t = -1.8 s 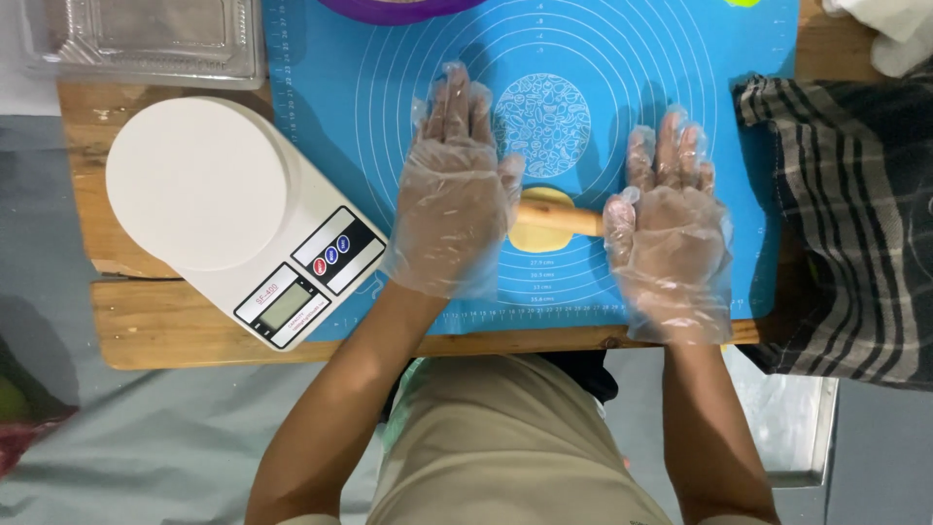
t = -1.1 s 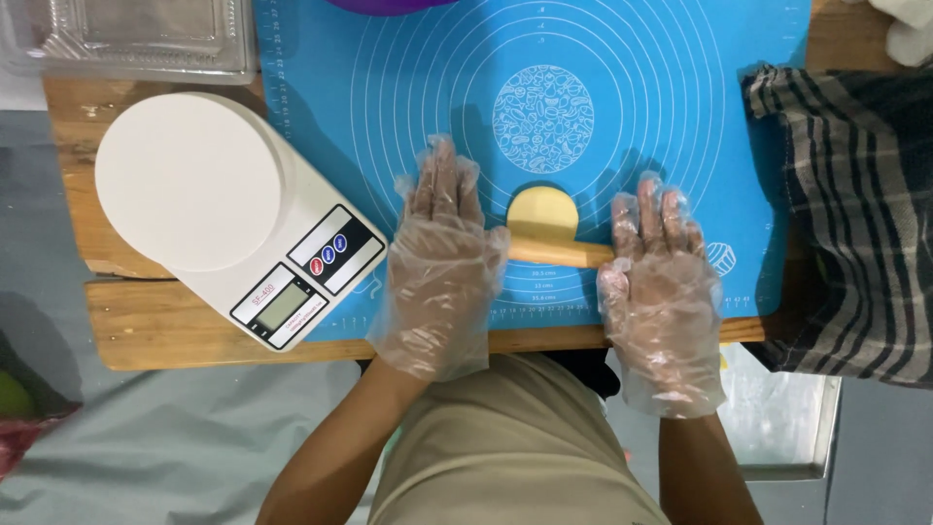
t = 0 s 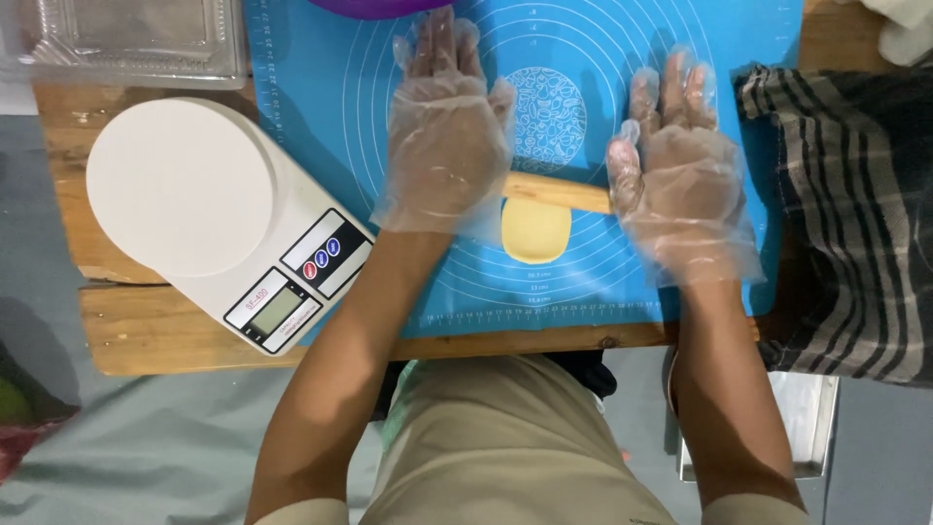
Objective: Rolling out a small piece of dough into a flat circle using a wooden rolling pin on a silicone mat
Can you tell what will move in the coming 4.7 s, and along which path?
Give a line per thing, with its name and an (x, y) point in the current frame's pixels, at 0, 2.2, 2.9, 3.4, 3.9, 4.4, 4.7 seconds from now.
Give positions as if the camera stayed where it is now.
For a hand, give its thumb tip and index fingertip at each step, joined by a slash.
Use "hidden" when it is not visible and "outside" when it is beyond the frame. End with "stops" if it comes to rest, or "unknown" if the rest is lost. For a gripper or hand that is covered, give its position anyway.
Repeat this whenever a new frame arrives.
wooden rolling pin: (557, 193) (691, 223) (677, 203) (581, 231) (563, 236) (565, 201) (561, 210)
small yellow dough piece: (535, 227) (538, 235) (564, 250) (538, 228) stops
left hand: (511, 92)/(467, 26) (494, 167)/(565, 147) (546, 238)/(555, 211) (510, 208)/(499, 185) (520, 209)/(492, 147) (522, 137)/(512, 86) (516, 153)/(485, 82)
right hand: (621, 147)/(643, 68) (733, 269)/(737, 241) (707, 240)/(722, 206) (628, 261)/(618, 234) (600, 255)/(606, 192) (623, 170)/(641, 94) (620, 189)/(639, 113)

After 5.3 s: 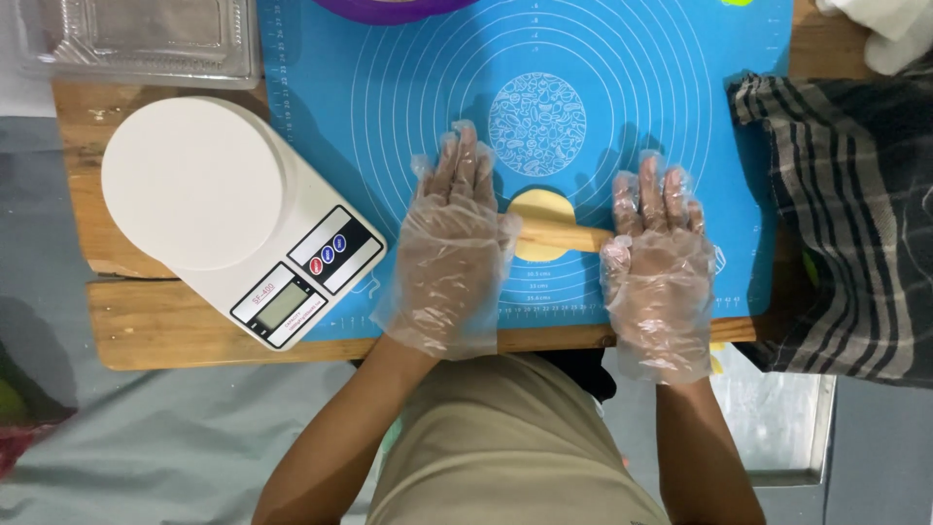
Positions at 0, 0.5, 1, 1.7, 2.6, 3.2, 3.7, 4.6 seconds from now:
wooden rolling pin: (558, 236) (549, 251) (543, 271) (563, 208) (555, 236) (546, 273) (541, 292) (682, 189)
left hand: (515, 215)/(488, 144) (510, 252)/(480, 182) (509, 303)/(475, 236) (530, 158)/(484, 84) (516, 222)/(475, 145) (501, 302)/(467, 233) (492, 307)/(467, 252) (514, 161)/(579, 147)
right hand: (612, 237)/(621, 173) (611, 270)/(617, 202) (608, 307)/(613, 243) (628, 174)/(641, 102) (617, 233)/(625, 164) (617, 309)/(621, 246) (612, 321)/(608, 273) (724, 236)/(735, 209)

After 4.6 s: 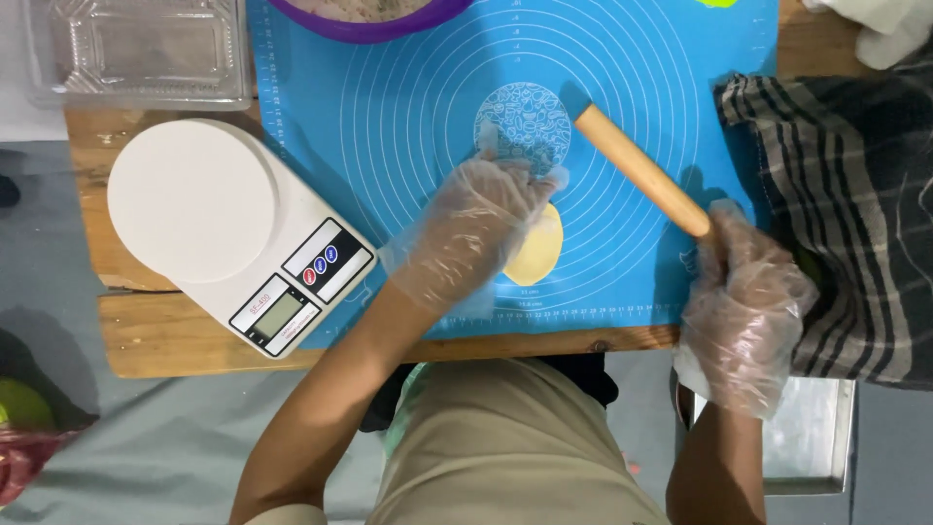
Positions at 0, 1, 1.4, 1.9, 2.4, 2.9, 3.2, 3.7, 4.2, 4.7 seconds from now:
wooden rolling pin: (662, 190) (655, 206) (653, 205) (652, 203) (592, 207) (534, 259) (535, 246) (541, 212) (537, 225) (531, 260)
small yellow dough piece: (532, 244) (511, 234) stops
left hand: (496, 167)/(559, 151) (496, 242)/(505, 220) (545, 310)/(545, 231) (545, 310)/(553, 238) (486, 274)/(475, 216) (475, 269)/(464, 212) (493, 255)/(467, 181) (493, 181)/(466, 109) (492, 217)/(457, 142) (492, 296)/(458, 217)
right hand: (706, 236)/(716, 207) (550, 250)/(567, 199) (678, 220)/(702, 204) (681, 242)/(702, 210) (639, 238)/(645, 211) (578, 272)/(564, 244) (585, 261)/(592, 199) (609, 186)/(630, 115) (607, 209)/(629, 136) (596, 273)/(610, 206)

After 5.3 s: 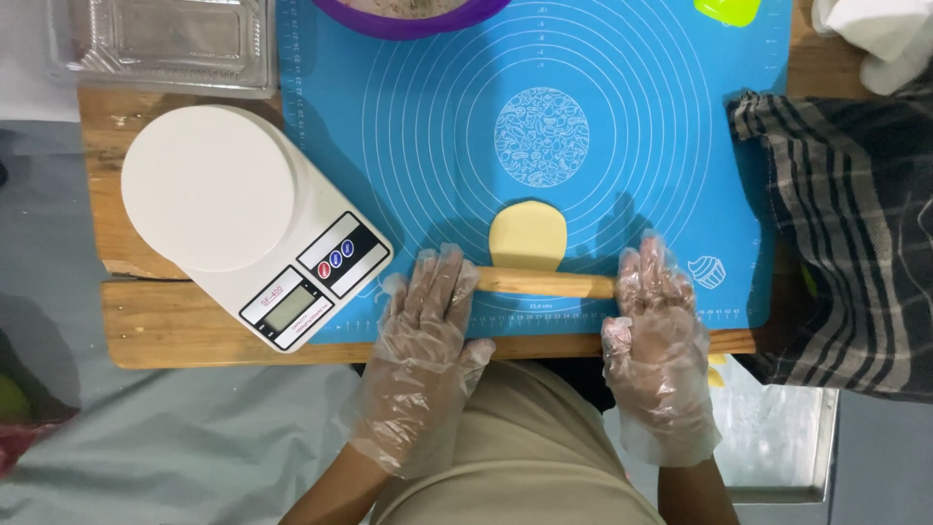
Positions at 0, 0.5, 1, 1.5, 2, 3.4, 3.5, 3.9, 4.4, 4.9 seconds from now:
wooden rolling pin: (544, 283) (550, 242) (560, 207) (558, 222) (544, 265) (675, 258) (696, 221) (684, 211) (691, 217) (691, 217)
small yellow dough piece: (528, 241) (528, 241) (528, 241) (528, 241) (528, 241) (528, 241) (528, 241) (537, 247) (567, 276) (538, 244)
left hand: (494, 339)/(471, 264) (509, 250)/(483, 170) (517, 154)/(481, 84) (515, 199)/(475, 114) (503, 294)/(472, 212) (514, 211)/(513, 199) (531, 225)/(545, 207) (526, 186)/(542, 175) (549, 242)/(558, 248) (547, 273)/(545, 229)
right hand: (614, 317)/(625, 254) (620, 236)/(635, 169) (637, 164)/(648, 95) (630, 191)/(644, 120) (614, 272)/(630, 207) (725, 306)/(729, 274) (740, 280)/(749, 251) (723, 260)/(740, 227) (565, 291)/(605, 226) (612, 242)/(634, 202)

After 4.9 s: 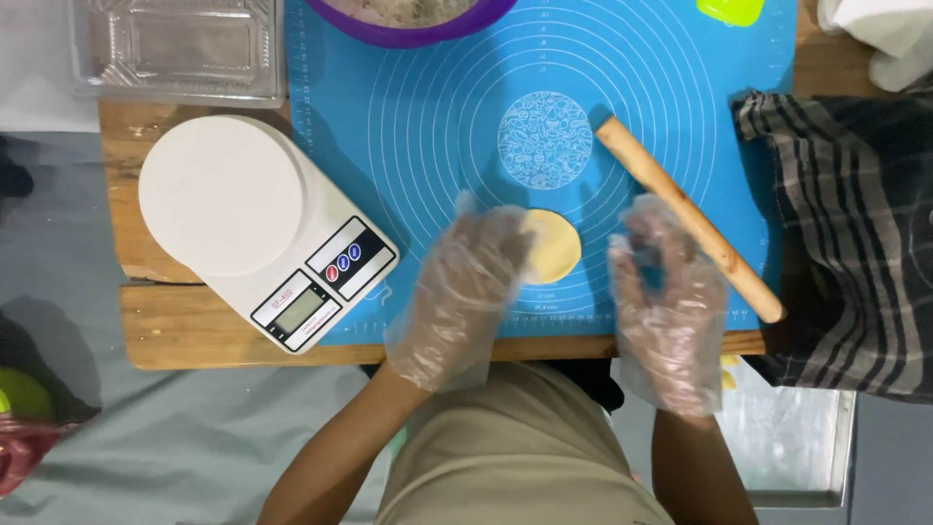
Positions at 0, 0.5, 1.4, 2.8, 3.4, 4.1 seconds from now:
wooden rolling pin: (690, 220) (686, 216) (554, 275) (561, 230) (552, 272) (551, 242)
left hand: (550, 275)/(548, 232) (580, 324)/(584, 249) (507, 293)/(503, 247) (524, 211)/(495, 129) (511, 311)/(491, 232) (517, 242)/(494, 163)
right hand: (614, 244)/(635, 205) (718, 249)/(734, 227) (599, 285)/(585, 265) (616, 214)/(643, 134) (605, 298)/(620, 226) (615, 228)/(625, 158)

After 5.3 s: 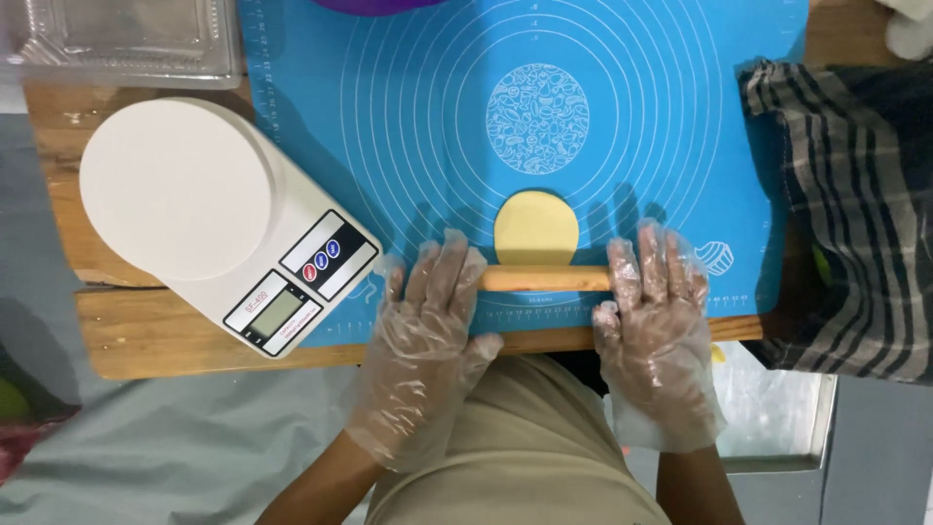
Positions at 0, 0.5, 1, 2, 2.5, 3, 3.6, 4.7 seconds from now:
wooden rolling pin: (544, 279) (545, 227) (552, 193) (551, 217) (554, 178) (559, 187) (557, 204) (551, 268)
left hand: (507, 337)/(478, 253) (513, 235)/(476, 146) (520, 139)/(461, 63) (516, 205)/(470, 117) (518, 129)/(465, 39) (454, 178)/(498, 145) (506, 204)/(506, 157) (514, 330)/(488, 243)
right hand: (606, 301)/(615, 237) (611, 211)/(618, 136) (624, 146)/(629, 65) (616, 196)/(620, 117) (617, 119)/(644, 41) (611, 192)/(617, 150) (612, 206)/(611, 165) (612, 309)/(616, 241)

